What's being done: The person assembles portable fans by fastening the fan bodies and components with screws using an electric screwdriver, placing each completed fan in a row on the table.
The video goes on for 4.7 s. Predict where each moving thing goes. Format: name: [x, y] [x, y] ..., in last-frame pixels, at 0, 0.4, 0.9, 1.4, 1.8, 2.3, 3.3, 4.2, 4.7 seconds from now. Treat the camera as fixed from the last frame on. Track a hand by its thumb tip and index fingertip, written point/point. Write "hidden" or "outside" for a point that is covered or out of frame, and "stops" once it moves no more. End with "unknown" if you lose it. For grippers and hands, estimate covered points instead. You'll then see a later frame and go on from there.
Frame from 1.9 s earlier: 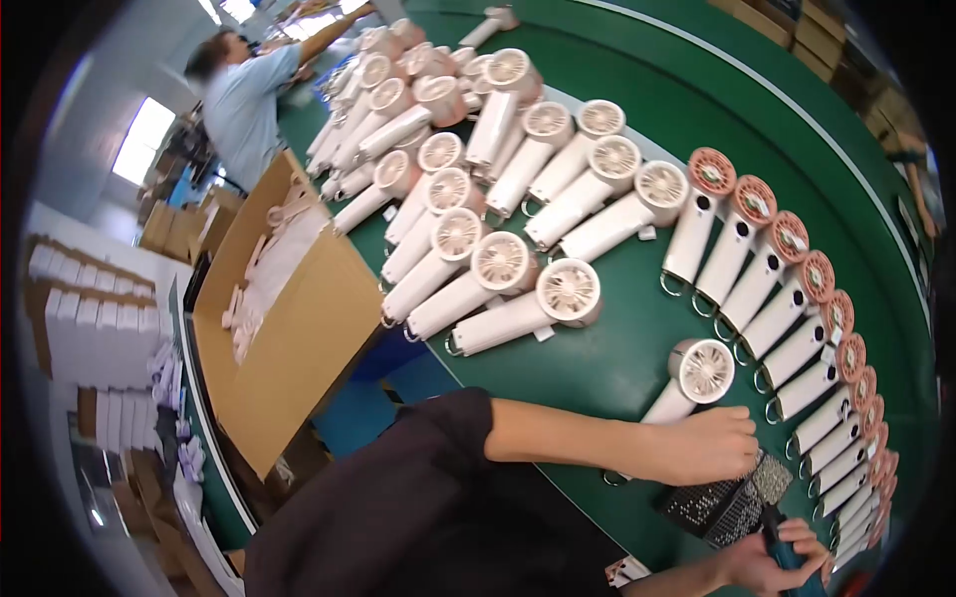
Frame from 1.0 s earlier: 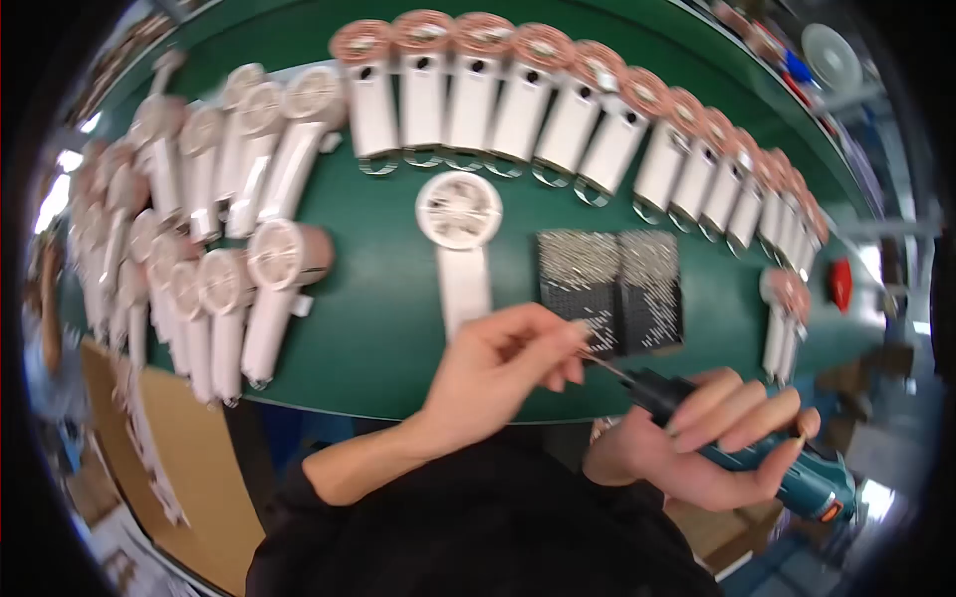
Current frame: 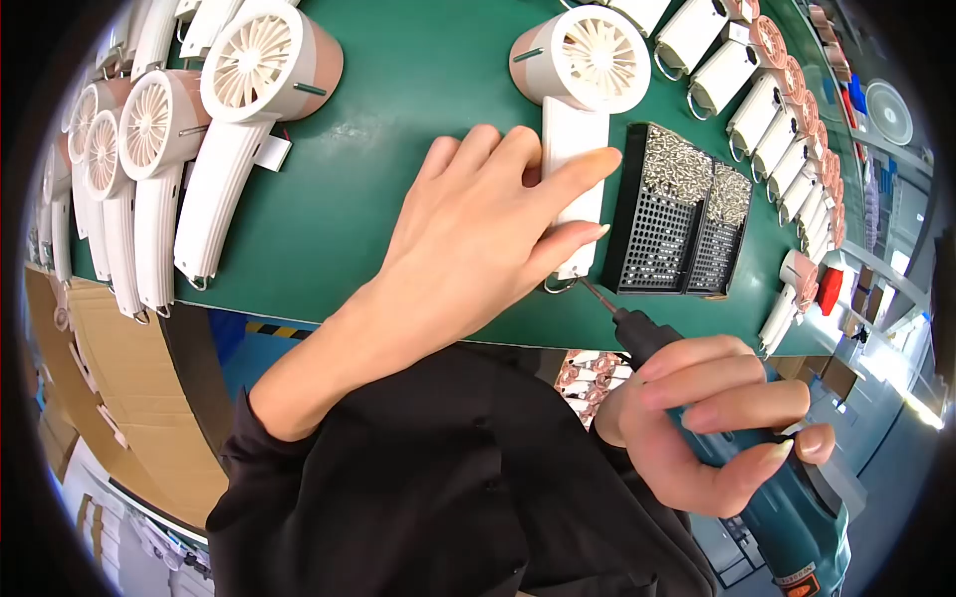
teal electric screwdriver: [739, 455] [720, 434] [735, 413] [806, 373] [810, 363] [819, 429] [772, 414] [805, 377] [800, 373]
white and pink handheld fan: [577, 137] [577, 137] [575, 134] [568, 139] [522, 125] [539, 248] stops
small silver screw: [581, 278] [568, 259] hidden hidden hidden hidden hidden hidden hidden
left hand: [570, 225]/[608, 165] [569, 228]/[603, 162] [568, 229]/[608, 161] [591, 195]/[553, 144] [512, 193]/[491, 133] [462, 278]/[565, 248] [460, 286]/[565, 247] [450, 283]/[568, 244] [460, 287]/[565, 251]
right hand: [771, 479]/[821, 425] [733, 448]/[797, 397] [750, 437]/[791, 380] [834, 347]/[848, 330] [819, 322]/[834, 317] [865, 481]/[877, 422] [781, 418]/[828, 354] [821, 358]/[841, 339] [812, 344]/[834, 328]

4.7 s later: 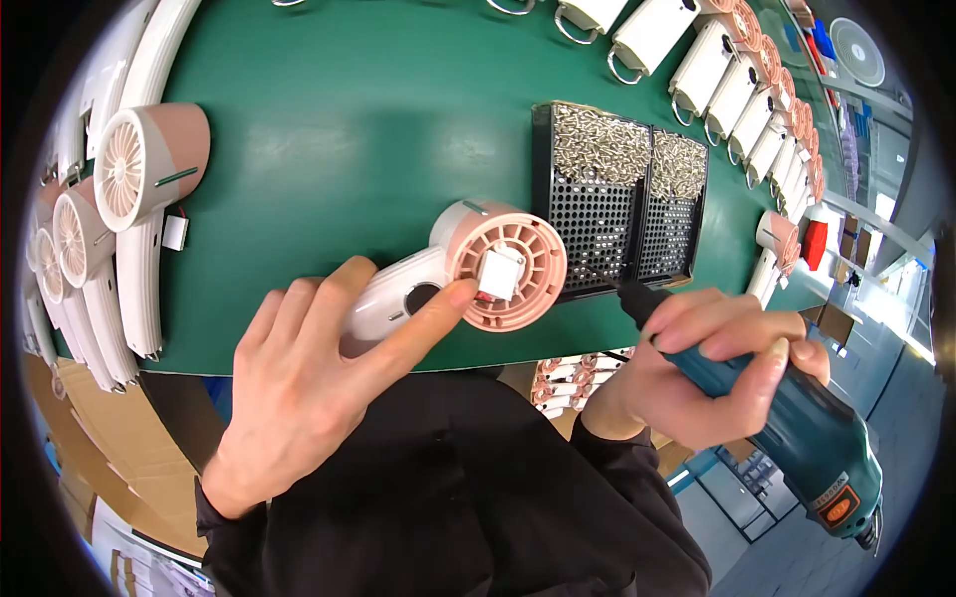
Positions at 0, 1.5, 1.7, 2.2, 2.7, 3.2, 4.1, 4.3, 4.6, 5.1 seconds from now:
teal electric screwdriver: [762, 403] [746, 520] [739, 512] [735, 504] [722, 551] [734, 533] [639, 585] [627, 578] [654, 566] [830, 408]
white and pink handheld fan: [436, 281] [446, 308] [442, 308] [438, 310] [427, 309] [435, 310] [434, 313] [434, 312] [429, 314] [434, 279]
left hand: [360, 331]/[453, 283] [366, 358]/[461, 315] [364, 359]/[458, 319] [367, 359]/[459, 317] [377, 349]/[469, 296] [381, 339]/[475, 290] [390, 346]/[469, 296] [389, 343]/[468, 290] [387, 346]/[469, 291] [366, 326]/[458, 264]
right hand: [778, 367]/[811, 342] [806, 583]/[865, 513] [813, 557]/[863, 486] [813, 552]/[887, 450] [785, 586]/[866, 497] [798, 570]/[867, 482] [717, 552]/[829, 510] [656, 524]/[750, 454] [640, 505]/[737, 413] [861, 396]/[893, 354]

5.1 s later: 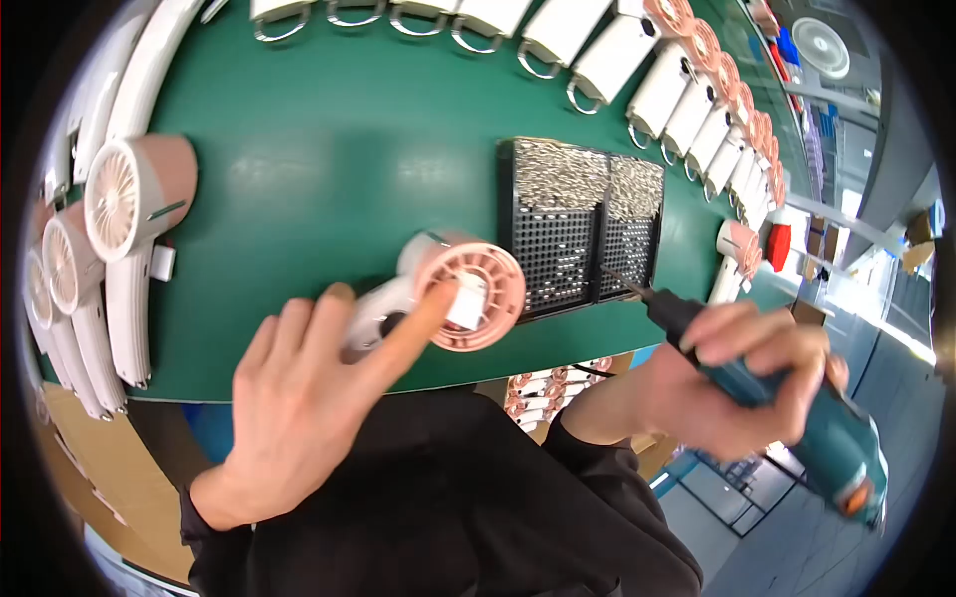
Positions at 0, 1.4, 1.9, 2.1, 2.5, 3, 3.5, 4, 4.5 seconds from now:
teal electric screwdriver: [784, 400] [772, 341] [774, 350] [778, 412] [733, 475] [744, 422] [788, 420] [737, 494] [720, 466]
white and pink handheld fan: [411, 306] [401, 294] [407, 292] [409, 300] [411, 301] [407, 297] [405, 304] [683, 266] [708, 266]
left hand: [349, 351]/[432, 292] [361, 342]/[417, 263] [364, 344]/[420, 261] [360, 346]/[380, 253] [341, 353]/[365, 277] [342, 368]/[346, 280] [351, 386]/[342, 298] [662, 358]/[723, 311] [702, 323]/[720, 279]
right hand: [813, 387]/[844, 347] [774, 298]/[781, 295] [785, 314]/[795, 302] [816, 410]/[837, 375] [807, 520]/[850, 439] [715, 353]/[768, 322] [652, 326]/[736, 302] [747, 469]/[760, 464] [727, 433]/[733, 431]

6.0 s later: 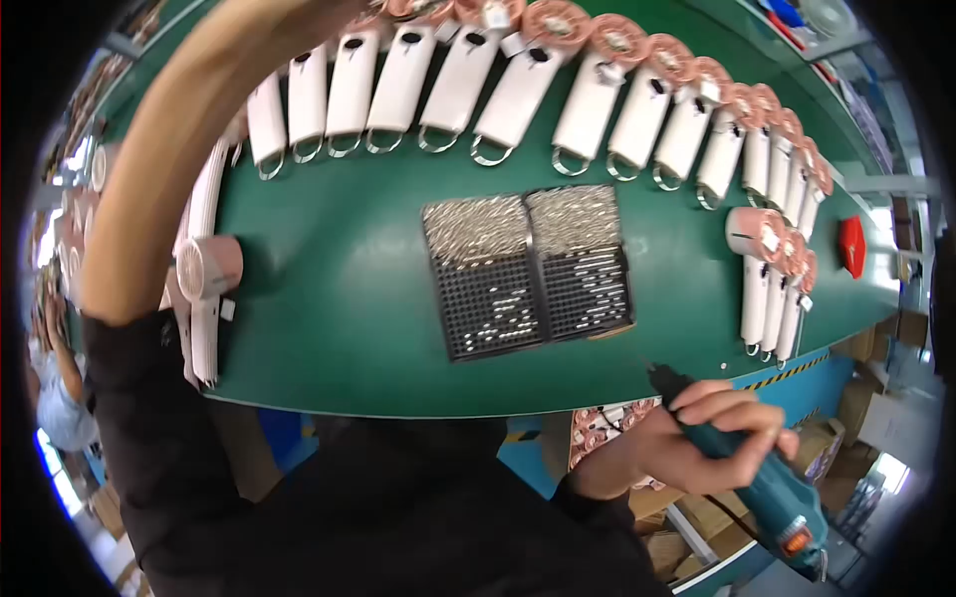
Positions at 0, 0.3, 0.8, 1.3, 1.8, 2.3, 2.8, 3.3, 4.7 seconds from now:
teal electric screwdriver: [744, 463] [687, 364] [572, 325] [548, 375] [594, 350] [585, 346] [416, 440] [365, 418] [610, 347]
white and pink handheld fan: hidden [275, 190] [328, 273] [358, 250] [361, 254] [361, 256] [363, 249] [361, 250] [371, 331]
left hand: outside [259, 239]/[294, 184] [348, 329]/[347, 281] [371, 308]/[369, 259] [378, 311]/[371, 260] [379, 311]/[371, 260] [380, 310]/[372, 259] [379, 309]/[371, 261] [327, 370]/[365, 334]
right hand: [772, 435]/[784, 417] [703, 327]/[732, 282] [563, 267]/[610, 231] [573, 320]/[589, 275] [586, 278]/[627, 244] [576, 276]/[609, 250] [410, 531]/[385, 437] [357, 462]/[347, 389] [616, 278]/[652, 245]

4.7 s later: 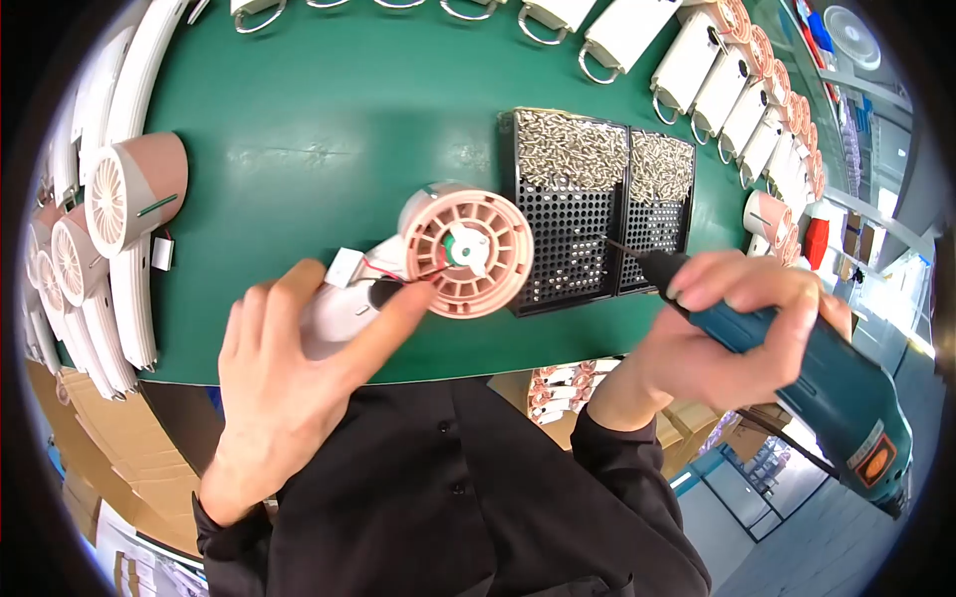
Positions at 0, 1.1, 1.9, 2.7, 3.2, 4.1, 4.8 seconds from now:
teal electric screwdriver: [789, 358] [699, 537] [593, 560] outside [781, 460] [718, 413] [716, 408]
white and pink handheld fan: [400, 276] [417, 285] [419, 296] [409, 295] [382, 280] [375, 295] [375, 295]
left hand: [336, 339]/[410, 288] [334, 344]/[422, 295] [337, 359]/[428, 310] [336, 361]/[423, 306] [356, 360]/[422, 293] [593, 244]/[616, 240] [671, 222]/[659, 223]
right hand: [817, 308]/[837, 288] outside/[860, 533] outside/[732, 575] [551, 583]/[651, 577] [813, 472]/[829, 448] [728, 391]/[746, 390] [726, 390]/[740, 387]

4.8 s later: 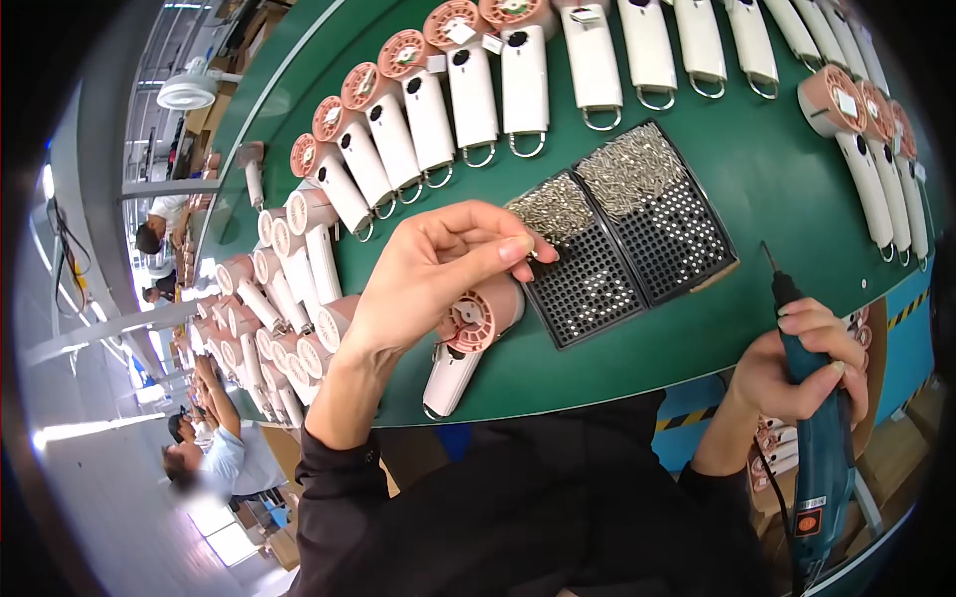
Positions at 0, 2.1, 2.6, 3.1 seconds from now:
small silver screw: [533, 254] hidden hidden [282, 282]

